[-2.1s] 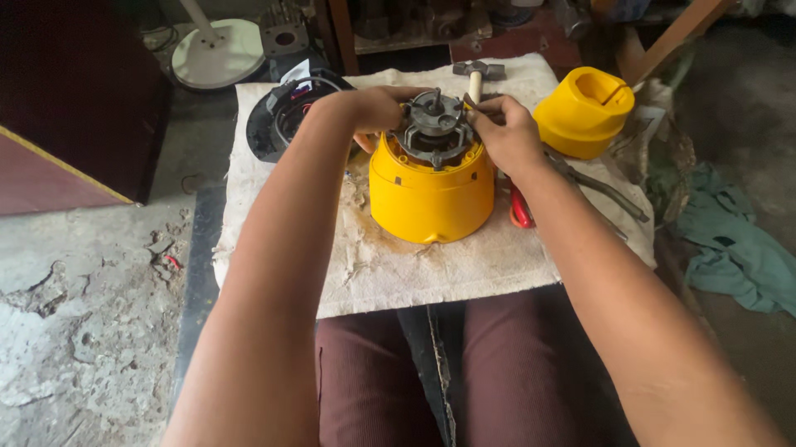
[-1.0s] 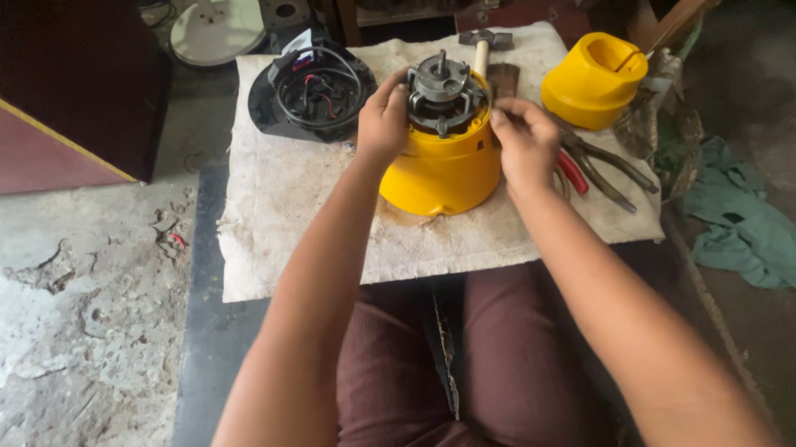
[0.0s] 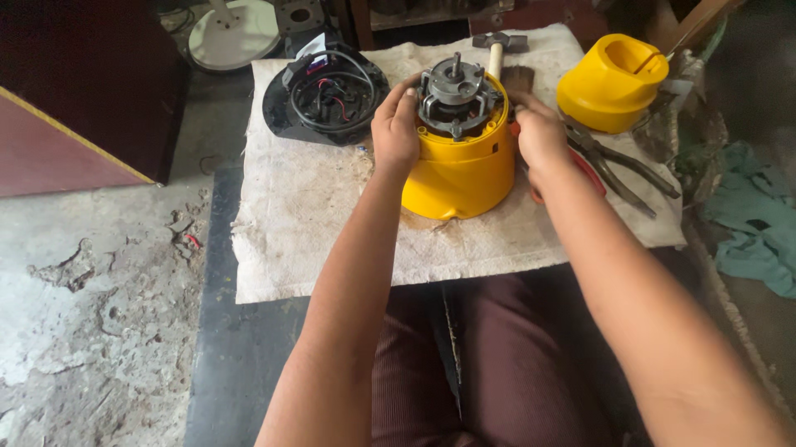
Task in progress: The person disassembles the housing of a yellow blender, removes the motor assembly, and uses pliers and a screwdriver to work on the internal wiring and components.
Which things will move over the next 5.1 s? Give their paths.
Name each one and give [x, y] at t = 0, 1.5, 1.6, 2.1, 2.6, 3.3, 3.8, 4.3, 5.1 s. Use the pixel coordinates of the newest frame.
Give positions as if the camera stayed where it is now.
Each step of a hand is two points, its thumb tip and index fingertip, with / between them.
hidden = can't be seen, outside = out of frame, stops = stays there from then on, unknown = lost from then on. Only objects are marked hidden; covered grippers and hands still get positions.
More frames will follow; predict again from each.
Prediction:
folded brown sandpaper strip: [512, 114] [440, 163] [419, 158] [408, 142] [409, 156] [409, 147] [410, 141] [412, 145] [415, 151]
left hand: [408, 91]/[421, 77] [413, 94]/[413, 75] [406, 95]/[402, 74] [412, 161]/[392, 129] [443, 202]/[409, 151] [397, 110]/[382, 104] [425, 159]/[404, 130] [392, 117]/[399, 124] [424, 157]/[388, 141]
right hand: [516, 106]/[501, 90] [451, 162]/[464, 151] [427, 157]/[441, 146] [472, 92]/[482, 73] [428, 64]/[436, 61] stops

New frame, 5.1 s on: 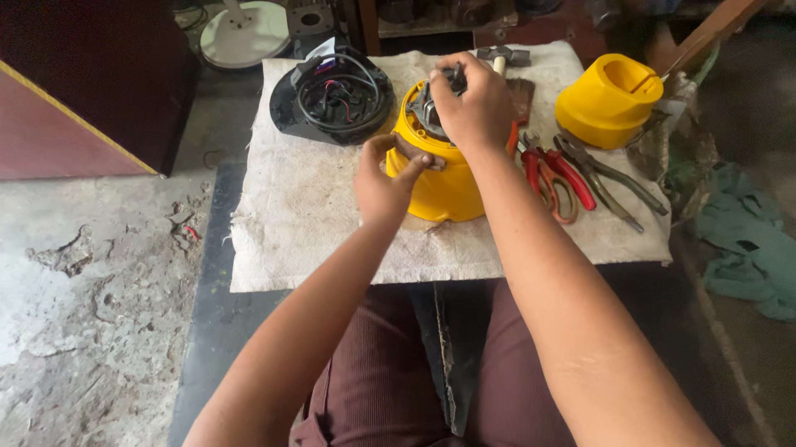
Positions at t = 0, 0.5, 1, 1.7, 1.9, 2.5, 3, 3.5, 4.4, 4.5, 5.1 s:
folded brown sandpaper strip: [417, 153] [424, 152] [397, 126] [404, 90] [415, 83] [415, 83] [416, 83] [413, 89] [418, 74] stops
left hand: [425, 158]/[391, 141] [433, 162]/[397, 151] [395, 112]/[408, 116] [389, 112]/[406, 87] [398, 100]/[410, 79] [427, 60]/[429, 71] [414, 83]/[413, 94] [414, 81]/[410, 92] [416, 83]/[426, 67] [415, 83]/[424, 68] [414, 80]/[414, 72]

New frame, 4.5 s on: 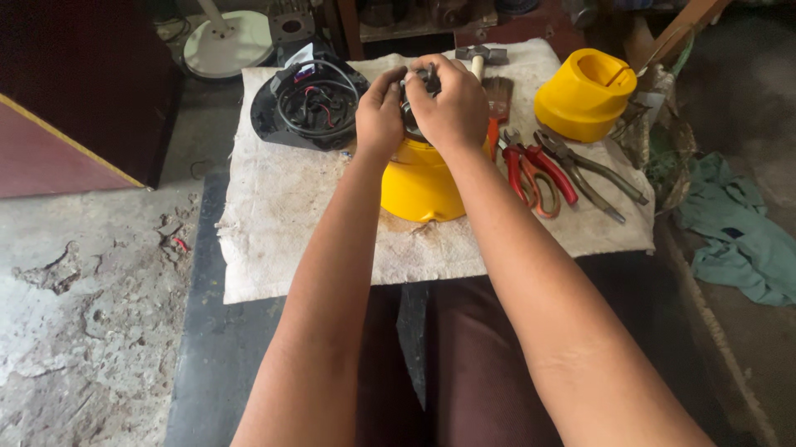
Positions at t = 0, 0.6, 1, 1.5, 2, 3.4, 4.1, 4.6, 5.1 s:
folded brown sandpaper strip: [397, 75] [400, 75] [397, 87] [395, 74] [388, 81] [380, 106] [384, 97] [387, 99] [389, 91]
left hand: [395, 87]/[403, 71] [394, 83]/[393, 75] [394, 83]/[388, 100] [396, 85]/[394, 89] [376, 88]/[374, 96] [386, 111]/[381, 90] [382, 107]/[400, 84] [396, 112]/[382, 81] [390, 91]/[387, 83]

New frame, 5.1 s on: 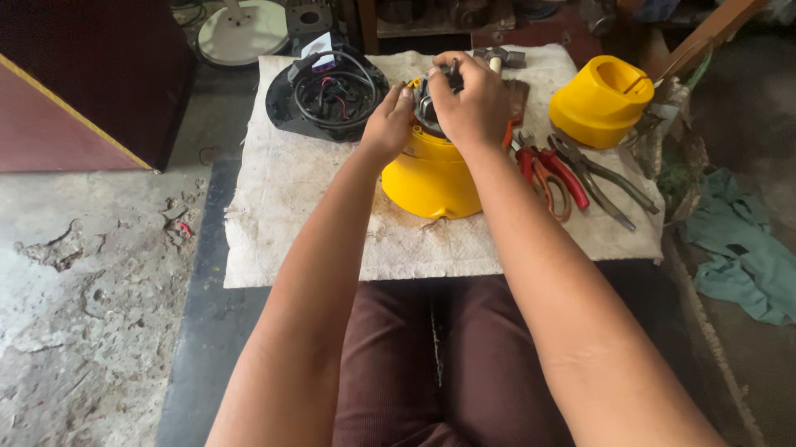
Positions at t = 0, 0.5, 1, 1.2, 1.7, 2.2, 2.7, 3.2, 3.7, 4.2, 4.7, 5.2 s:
folded brown sandpaper strip: [405, 89] [402, 83] [401, 86] [402, 85] [396, 99] [386, 107] [377, 135] [403, 83] [400, 155] [426, 167] [442, 169] [508, 127]
left hand: [407, 89]/[403, 81] [404, 96]/[400, 82] [404, 97]/[406, 84] [404, 95]/[404, 82] [406, 95]/[398, 90] [407, 98]/[388, 113] [392, 122]/[391, 131] [394, 102]/[397, 81] [405, 166]/[395, 137] [409, 174]/[425, 168] [429, 176]/[437, 167] [503, 160]/[510, 153]
right hand: [435, 71]/[439, 65] [435, 72]/[436, 65] [434, 72]/[436, 66] [434, 71]/[436, 65] [434, 73]/[437, 66] [434, 75]/[436, 68] [433, 73]/[437, 65] [433, 74]/[437, 66] [430, 75]/[435, 65] [432, 77]/[436, 68] [431, 81]/[435, 67] [516, 124]/[511, 100]

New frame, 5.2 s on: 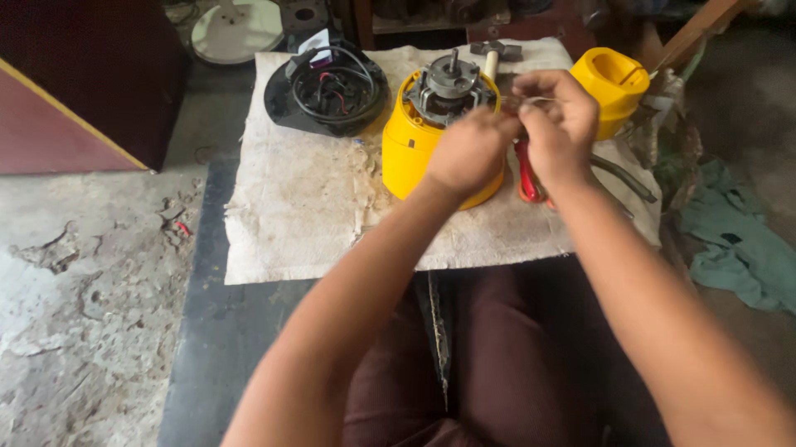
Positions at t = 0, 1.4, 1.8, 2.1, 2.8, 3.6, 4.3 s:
folded brown sandpaper strip: [512, 109] [414, 136] [486, 145] [540, 102] [515, 101] [516, 102] [506, 76]
left hand: [508, 143]/[515, 136] [478, 83]/[444, 56] [475, 80]/[446, 59] [481, 79]/[446, 54] [488, 75]/[443, 63] stops
right hand: [521, 105]/[516, 81] [406, 147]/[405, 141] [497, 146]/[499, 144] [543, 99]/[549, 98] [505, 103]/[511, 96] [506, 98]/[507, 94] [510, 90]/[500, 73]

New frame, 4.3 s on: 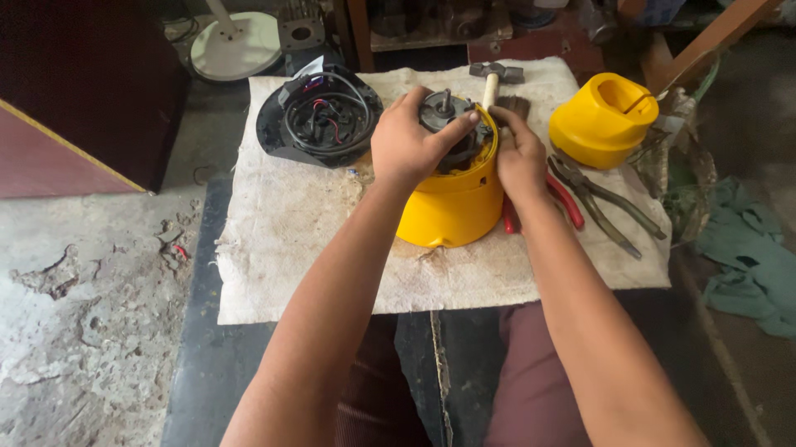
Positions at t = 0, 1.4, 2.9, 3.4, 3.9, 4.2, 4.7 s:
folded brown sandpaper strip: [499, 117] hidden hidden [502, 152] [500, 157] [500, 127] [490, 112]
right hand: [504, 131]/[492, 113] [460, 54]/[429, 94] [502, 134]/[488, 117] [515, 132]/[502, 129] [518, 139]/[502, 132] [531, 110]/[477, 115] [524, 86]/[476, 104]

